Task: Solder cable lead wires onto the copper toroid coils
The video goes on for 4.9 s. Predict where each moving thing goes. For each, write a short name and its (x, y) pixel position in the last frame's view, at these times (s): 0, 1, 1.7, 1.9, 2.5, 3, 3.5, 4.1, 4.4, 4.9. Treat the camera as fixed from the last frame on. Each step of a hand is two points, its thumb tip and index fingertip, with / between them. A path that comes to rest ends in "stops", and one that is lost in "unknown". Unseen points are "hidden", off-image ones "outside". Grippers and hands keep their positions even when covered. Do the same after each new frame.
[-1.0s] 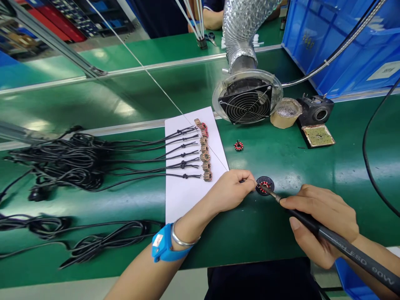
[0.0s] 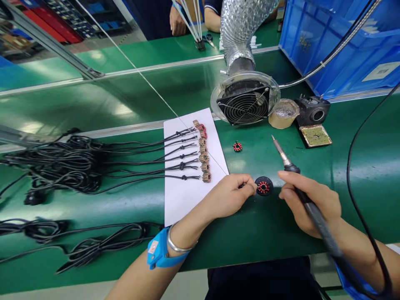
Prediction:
soldering iron: (308, 203) (280, 206) (343, 231) (340, 232) (336, 233) (339, 236) (342, 236) (284, 195) (283, 204) (287, 204)
bundled black power cable: (101, 245) (102, 245) (106, 249) (109, 249) (114, 247) (114, 246) (115, 247) (108, 246) (101, 250) (103, 250)
thin silver solder wire: (177, 117) (174, 116) (171, 119) (171, 120) (171, 123) (171, 122) (171, 122) (169, 111) stops
left hand: (254, 185)/(253, 195) (261, 190)/(258, 204) (257, 193)/(259, 202) (258, 193)/(259, 203) (261, 193)/(259, 205) (259, 194)/(259, 206) (260, 192)/(259, 204) (258, 189)/(259, 201) (262, 189)/(257, 207) (261, 188)/(257, 202)
right hand: (285, 192)/(279, 178) (269, 195)/(255, 188) (314, 221)/(304, 200) (314, 225)/(301, 212) (312, 226)/(298, 214) (316, 230)/(302, 218) (316, 229)/(303, 214) (268, 188)/(260, 190) (270, 195)/(260, 197) (270, 196)/(260, 189)

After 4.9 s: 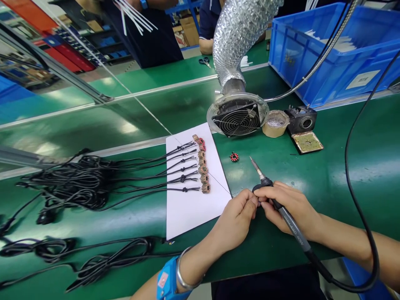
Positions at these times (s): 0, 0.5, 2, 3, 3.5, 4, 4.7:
soldering iron: (281, 210) (278, 218) (325, 224) (331, 219) (328, 190) (291, 190) (289, 189)
copper toroid coil: hidden hidden (260, 196) (260, 196) (260, 196) (260, 195) (277, 199)
bundled black power cable: (109, 262) (140, 247) (127, 257) (127, 259) (122, 254) (113, 260) (100, 268)
left hand: (257, 196)/(255, 210) (268, 203)/(258, 213) (260, 194)/(257, 202) (261, 201)/(258, 210) (260, 204)/(257, 211) (260, 210)/(257, 196) (264, 209)/(260, 197)
right hand: (266, 203)/(255, 197) (269, 210)/(255, 205) (303, 218)/(290, 207) (309, 212)/(299, 199) (300, 179)/(294, 167) (275, 192)/(270, 184) (277, 205)/(272, 185)

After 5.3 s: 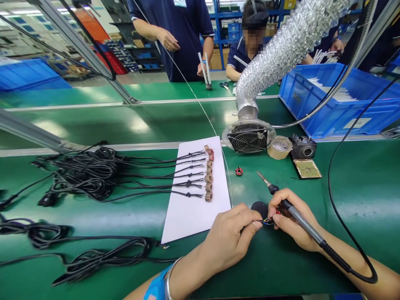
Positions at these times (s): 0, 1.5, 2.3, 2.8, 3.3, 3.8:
soldering iron: (292, 211) hidden (290, 223) (288, 219) (290, 216) (290, 221)
bundled black power cable: (103, 257) (105, 259) (111, 254) (117, 252) (118, 251) (115, 252)
thin silver solder wire: (209, 122) hidden (210, 131) (208, 131) (200, 132) (207, 129)

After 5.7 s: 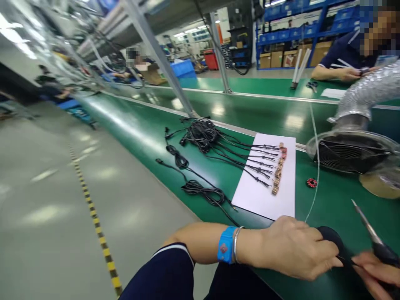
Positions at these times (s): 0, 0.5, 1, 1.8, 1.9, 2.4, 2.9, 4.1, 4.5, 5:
soldering iron: hidden hidden (276, 218) (277, 205) (279, 207) (280, 208) (270, 202) (268, 201) (329, 222) (321, 189)
bundled black power cable: (205, 193) (206, 192) (168, 128) (200, 143) stops
thin silver solder wire: (316, 137) (260, 115) stops
left hand: (335, 262)/(321, 248) (194, 191)/(196, 185) (159, 118)/(156, 112) (204, 155)/(206, 151) (217, 169)/(221, 164) (252, 183)/(253, 182) (251, 183)/(252, 181) (251, 184)/(251, 185) (247, 184)/(251, 178) (242, 181)/(256, 182)

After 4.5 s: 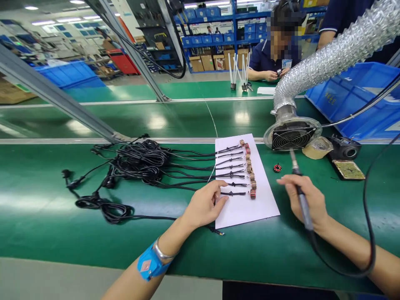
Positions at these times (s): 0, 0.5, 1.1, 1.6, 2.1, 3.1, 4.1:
soldering iron: (301, 194) (284, 169) (321, 209) (317, 209) (339, 216) (327, 208) (323, 206)
copper toroid coil: (277, 168) (277, 169) (306, 206) (311, 206) (310, 205) (308, 206) (306, 207)
thin silver solder wire: (214, 123) (214, 123) (239, 120) (257, 123) (257, 124) (249, 123) (248, 124)
left hand: (225, 196)/(226, 187) (220, 197)/(234, 191) (294, 207)/(298, 216) (290, 213)/(290, 208) (313, 213)/(304, 221) (296, 204)/(296, 213) (301, 204)/(299, 210)
right hand: (285, 184)/(282, 179) (275, 172)/(281, 166) (310, 212)/(311, 208) (313, 211)/(307, 207) (322, 213)/(322, 209) (320, 206)/(308, 199) (312, 202)/(305, 190)

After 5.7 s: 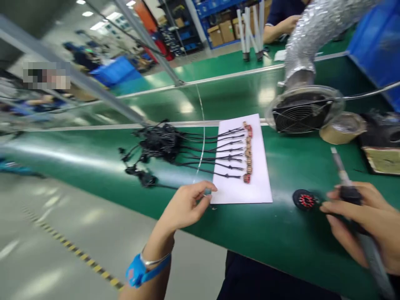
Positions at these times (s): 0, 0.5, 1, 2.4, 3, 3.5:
soldering iron: (359, 221) (358, 219) (357, 218) (342, 201) (352, 205) (342, 214)
bundled black power cable: (144, 177) (132, 182) (148, 221) hidden (186, 220) (179, 220)
thin silver solder wire: (204, 125) (204, 125) (214, 93) (223, 95) (229, 94) (224, 95)
left hand: (210, 198)/(215, 194) (184, 198)/(187, 199) (219, 182)/(218, 187) (308, 205)/(295, 218) (305, 196)/(300, 208) (304, 200)/(297, 210)

